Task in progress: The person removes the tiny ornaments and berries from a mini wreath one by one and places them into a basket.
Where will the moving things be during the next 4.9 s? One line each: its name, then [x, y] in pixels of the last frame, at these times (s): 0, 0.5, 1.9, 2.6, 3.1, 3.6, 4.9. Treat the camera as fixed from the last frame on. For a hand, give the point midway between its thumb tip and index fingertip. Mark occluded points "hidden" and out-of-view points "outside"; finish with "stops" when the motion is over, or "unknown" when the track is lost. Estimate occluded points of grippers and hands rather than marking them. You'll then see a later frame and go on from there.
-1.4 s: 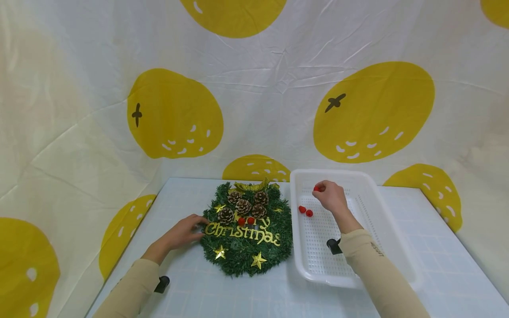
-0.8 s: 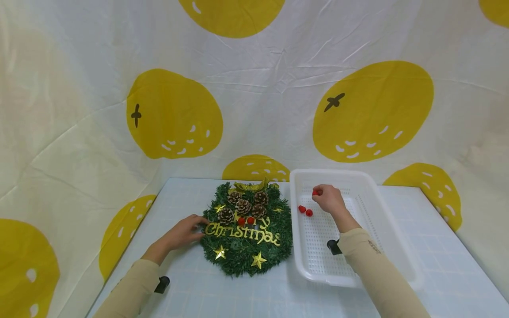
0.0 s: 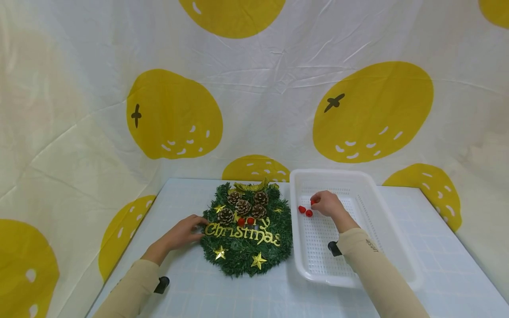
small red berry: [313, 202] [310, 206] hidden [301, 202] stops
right hand: [313, 206] [312, 208] [276, 194] [248, 205] [242, 210] [240, 216] [246, 222]

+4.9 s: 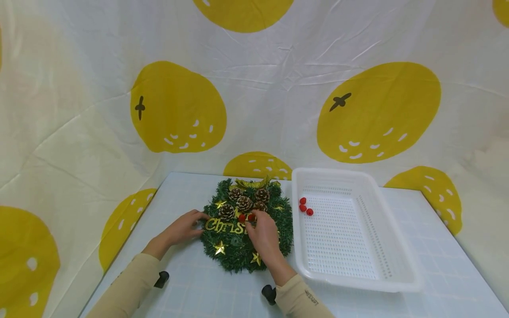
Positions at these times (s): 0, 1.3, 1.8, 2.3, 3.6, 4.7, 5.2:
small red berry: [251, 217] [251, 217] [249, 213] [247, 210] [253, 195] [275, 182] [282, 177]
right hand: [247, 219] [248, 219] [246, 215] [243, 212] [250, 196] [270, 183] [279, 177]

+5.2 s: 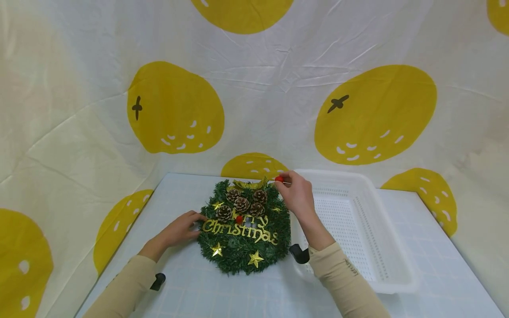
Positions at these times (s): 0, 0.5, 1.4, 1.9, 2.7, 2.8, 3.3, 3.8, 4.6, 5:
small red berry: [280, 178] [292, 173] [309, 176] [313, 182] [314, 193] [314, 195] [311, 201] [310, 204] stops
right hand: [277, 179] [290, 173] [310, 176] [314, 183] [315, 195] [315, 197] [312, 204] [311, 208] [313, 196] [304, 190]

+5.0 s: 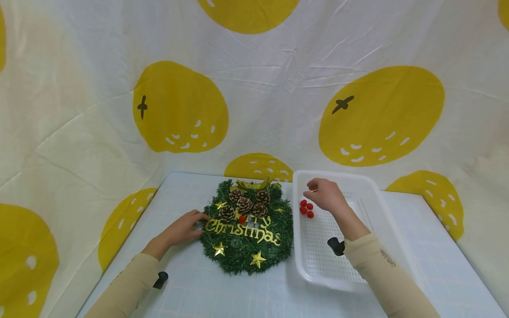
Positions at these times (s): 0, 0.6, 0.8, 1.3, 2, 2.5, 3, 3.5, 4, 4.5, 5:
right hand: [307, 191] [286, 191] [279, 192] [258, 200] [242, 209] [239, 216] stops

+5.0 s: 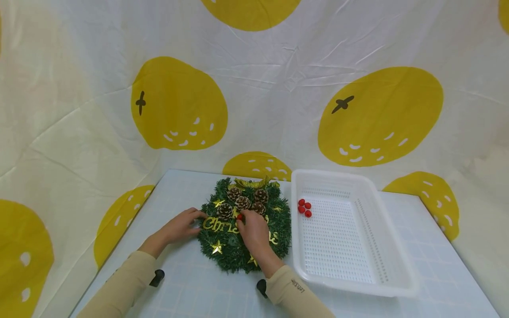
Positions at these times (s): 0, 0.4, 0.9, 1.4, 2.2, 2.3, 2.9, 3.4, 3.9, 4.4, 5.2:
small red berry: [239, 216] [239, 216] [240, 216] [239, 211] [243, 195] [245, 193] [268, 177] [285, 173] [299, 173] [311, 177] [323, 187]
right hand: [236, 218] [236, 218] [237, 217] [236, 213] [240, 197] [243, 195] [264, 179] [284, 175] [298, 174] [311, 178] [325, 189]

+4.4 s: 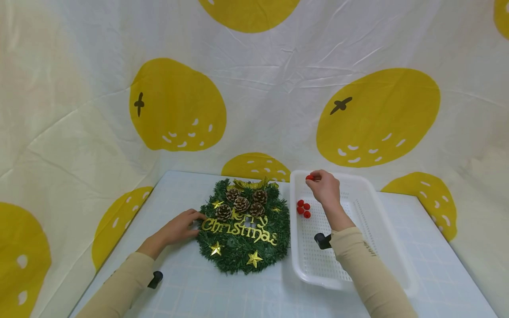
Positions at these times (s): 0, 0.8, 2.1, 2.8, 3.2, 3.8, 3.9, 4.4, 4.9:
small red berry: [309, 178] [322, 188] [312, 203] stops
right hand: [310, 179] [324, 190] [313, 206] [314, 204] [313, 195] [299, 182] [295, 181] [274, 180] [253, 189]

